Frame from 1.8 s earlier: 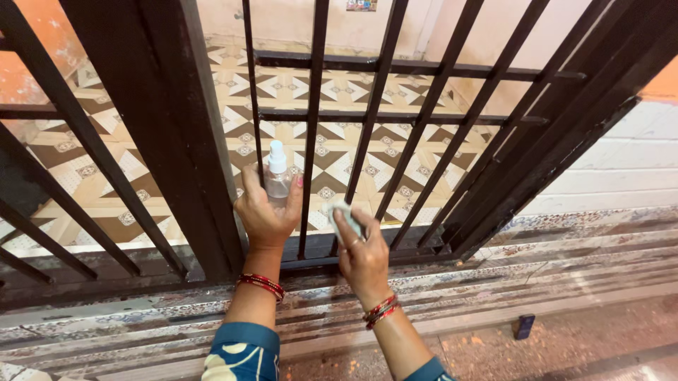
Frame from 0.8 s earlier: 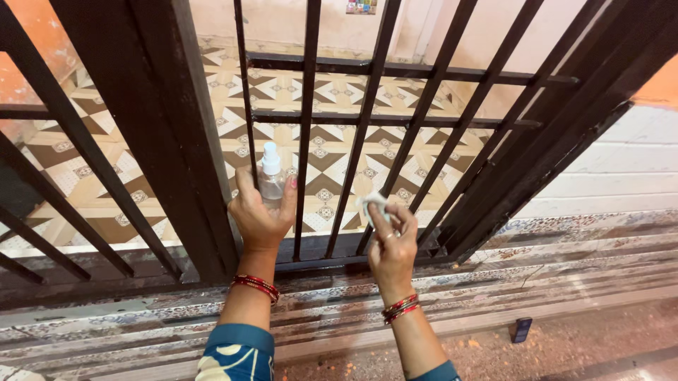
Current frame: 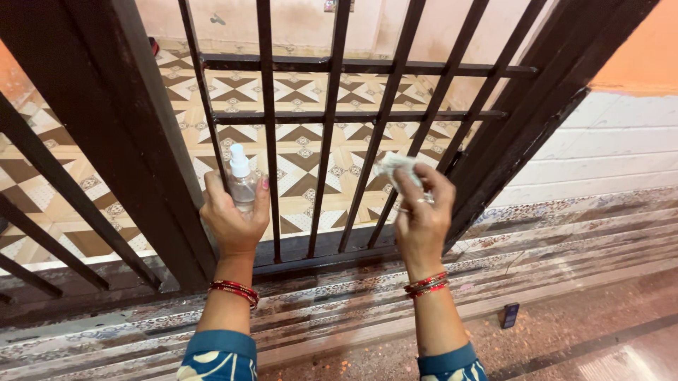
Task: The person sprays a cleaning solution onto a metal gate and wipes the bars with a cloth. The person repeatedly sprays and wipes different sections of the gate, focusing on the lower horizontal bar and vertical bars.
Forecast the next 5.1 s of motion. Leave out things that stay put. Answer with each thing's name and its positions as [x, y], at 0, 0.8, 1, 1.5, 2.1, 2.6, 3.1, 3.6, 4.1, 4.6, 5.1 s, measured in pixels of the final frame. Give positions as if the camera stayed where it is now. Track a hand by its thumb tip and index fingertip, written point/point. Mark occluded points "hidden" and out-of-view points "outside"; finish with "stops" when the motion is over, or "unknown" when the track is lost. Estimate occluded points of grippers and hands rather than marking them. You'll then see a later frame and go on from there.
small white cloth: [397, 168] [416, 210] [433, 167] [400, 230] [467, 165] [432, 214] [388, 256] [381, 255] [373, 254] [435, 260] [496, 146]
left hand: [264, 176]/[232, 176] [264, 174]/[231, 176] [265, 175]/[233, 176] [263, 176]/[230, 173] [264, 175]/[229, 173] [267, 174]/[230, 172] [265, 176]/[231, 174] [263, 174]/[230, 175] [263, 174]/[229, 173] [263, 175]/[226, 168] [263, 176]/[220, 166]
right hand: [407, 196]/[399, 172] [426, 234]/[420, 212] [446, 195]/[440, 174] [404, 241]/[398, 225] [468, 185]/[472, 171] [425, 223]/[426, 216] [392, 269]/[400, 250] [256, 296]/[256, 267] [342, 269]/[347, 251] [435, 266]/[435, 259] [489, 172]/[492, 153]

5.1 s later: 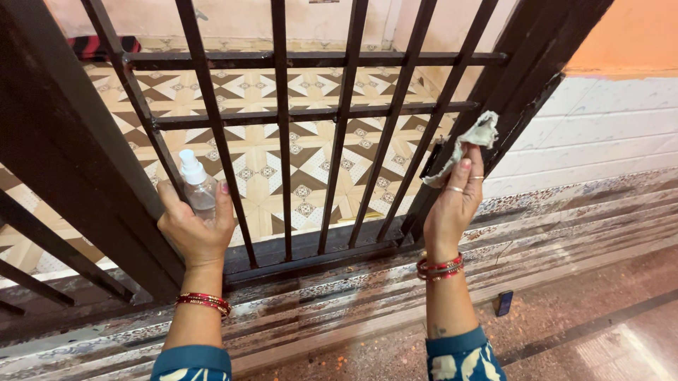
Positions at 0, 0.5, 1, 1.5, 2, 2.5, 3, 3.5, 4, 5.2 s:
small clear spray bottle with white nozzle: [198, 185] [197, 188] [197, 187] [195, 189] [192, 189] [194, 190] [197, 189] [195, 192] [194, 194] [206, 235]
small white cloth: [471, 139] [421, 218] [428, 130] [385, 204] [362, 224] [368, 164] [344, 245] [343, 143] [320, 228] [275, 210]
left hand: [225, 182]/[179, 174] [224, 182]/[180, 176] [221, 182]/[186, 183] [219, 184]/[183, 182] [217, 184]/[182, 188] [217, 183]/[184, 184] [222, 184]/[187, 186] [219, 185]/[185, 185] [217, 187]/[187, 184] [247, 238]/[212, 217]
right hand: [465, 166]/[468, 146] [417, 222]/[419, 220] [429, 147]/[450, 126] [393, 219]/[393, 206] [365, 232]/[365, 223] [364, 183]/[366, 167] [348, 264]/[343, 254] [340, 173]/[333, 155] [318, 246]/[313, 234] [278, 228]/[271, 217]

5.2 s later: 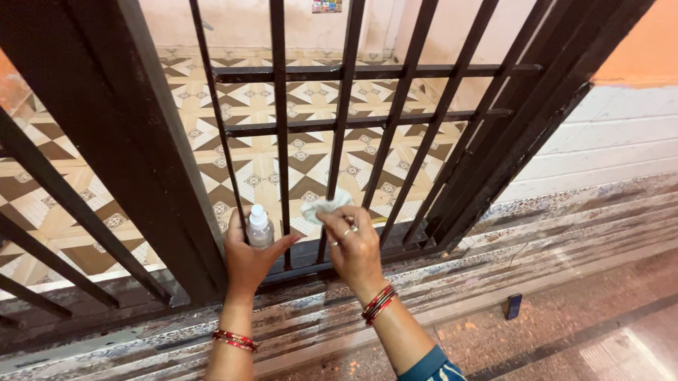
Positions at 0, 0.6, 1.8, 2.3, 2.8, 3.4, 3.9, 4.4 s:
small clear spray bottle with white nozzle: [260, 231] [255, 224] [284, 278] [307, 275] [381, 257] [392, 240] [459, 204] [486, 172]
small white cloth: [324, 207] [310, 245] [292, 247] [288, 240] [192, 219] [238, 225] [234, 174] [236, 191]
left hand: [297, 234]/[264, 214] [281, 230]/[237, 182] [311, 271]/[291, 249] [301, 272]/[293, 241] [210, 235]/[177, 211] [257, 241]/[236, 222] [259, 189]/[214, 159] [265, 195]/[224, 181]
right hand: [325, 225]/[321, 214] [318, 258]/[310, 249] [310, 286]/[300, 261] [318, 307]/[310, 268] [372, 258]/[382, 218] [376, 230]/[399, 196] [442, 186]/[465, 165] [474, 155]/[512, 130]

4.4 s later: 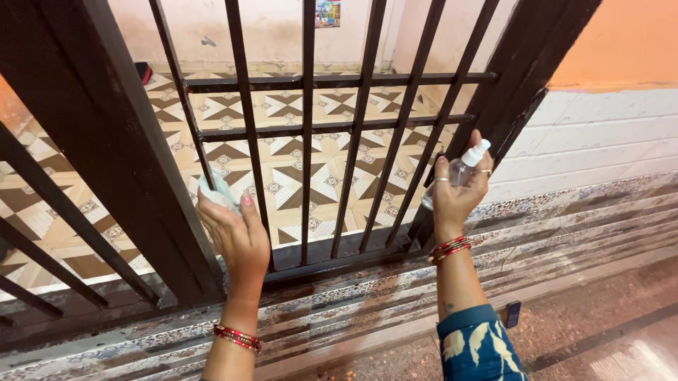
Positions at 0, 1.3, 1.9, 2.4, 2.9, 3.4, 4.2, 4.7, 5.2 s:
small clear spray bottle with white nozzle: [457, 174] [440, 163] stops
small white cloth: [217, 193] [264, 195] [281, 256] [307, 148] [307, 242] [354, 197] [342, 228] [395, 152] [370, 223]
left hand: [244, 196]/[206, 184] [263, 202]/[266, 196] [293, 259]/[273, 240] [320, 152]/[319, 146] [312, 243]/[311, 243] [353, 200]/[341, 178] [347, 231]/[336, 221] [388, 181]/[388, 148] [377, 242]/[377, 221]
right hand: [445, 159]/[478, 134] [427, 156]/[446, 141] [427, 156]/[447, 139] stops

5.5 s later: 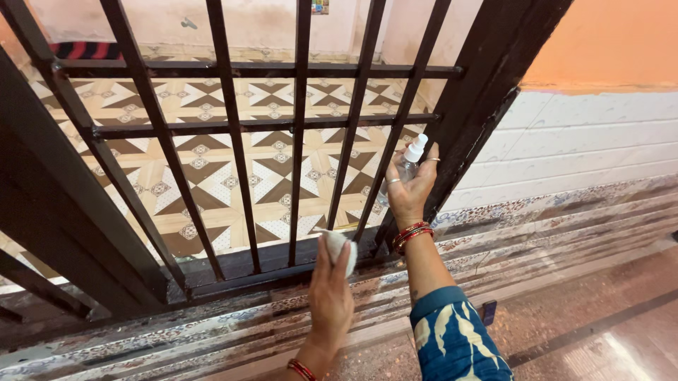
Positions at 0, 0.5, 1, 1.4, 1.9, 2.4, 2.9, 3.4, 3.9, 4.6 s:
small white cloth: [340, 251] [379, 201] [363, 257] [320, 203] [340, 226] [311, 246] [317, 183] [297, 249] [211, 233] [266, 240]
left hand: [344, 267]/[348, 243] [373, 220]/[366, 188] [359, 281]/[355, 249] [309, 223]/[310, 194] [338, 244]/[343, 220] [304, 262]/[292, 234] [312, 206]/[312, 178] [302, 267]/[301, 240] [200, 263]/[166, 240] [271, 255]/[254, 236]
right hand: [390, 162]/[420, 137] [393, 161]/[420, 140] [391, 160]/[415, 139] [392, 163]/[421, 137] [391, 164]/[418, 140] [392, 161]/[415, 142] [393, 163]/[417, 142] [391, 162]/[416, 140] [388, 162]/[408, 147] [390, 165]/[412, 144]

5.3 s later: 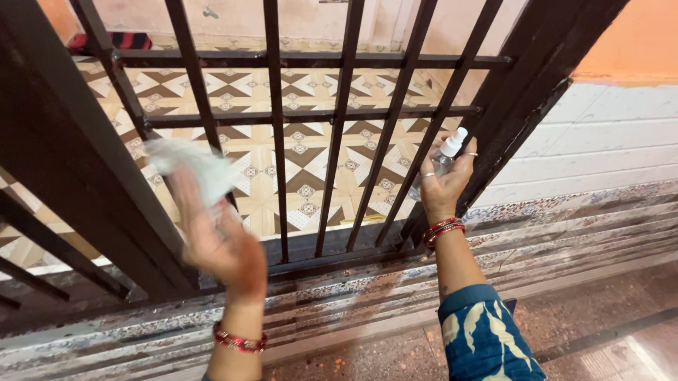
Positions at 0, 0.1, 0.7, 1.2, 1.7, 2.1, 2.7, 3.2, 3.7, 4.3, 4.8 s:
small white cloth: [196, 169] [238, 169] [253, 253] [118, 205] [195, 225] [207, 274] [242, 187] [242, 245] [289, 164] [289, 230] [316, 221]
left hand: [220, 197]/[198, 166] [246, 196]/[221, 160] [260, 268]/[245, 248] [152, 231]/[109, 206] [211, 241]/[195, 216] [222, 291]/[211, 273] [241, 197]/[231, 185] [251, 263]/[241, 253] [297, 185]/[273, 153] [302, 230]/[289, 230] [322, 232]/[308, 205]

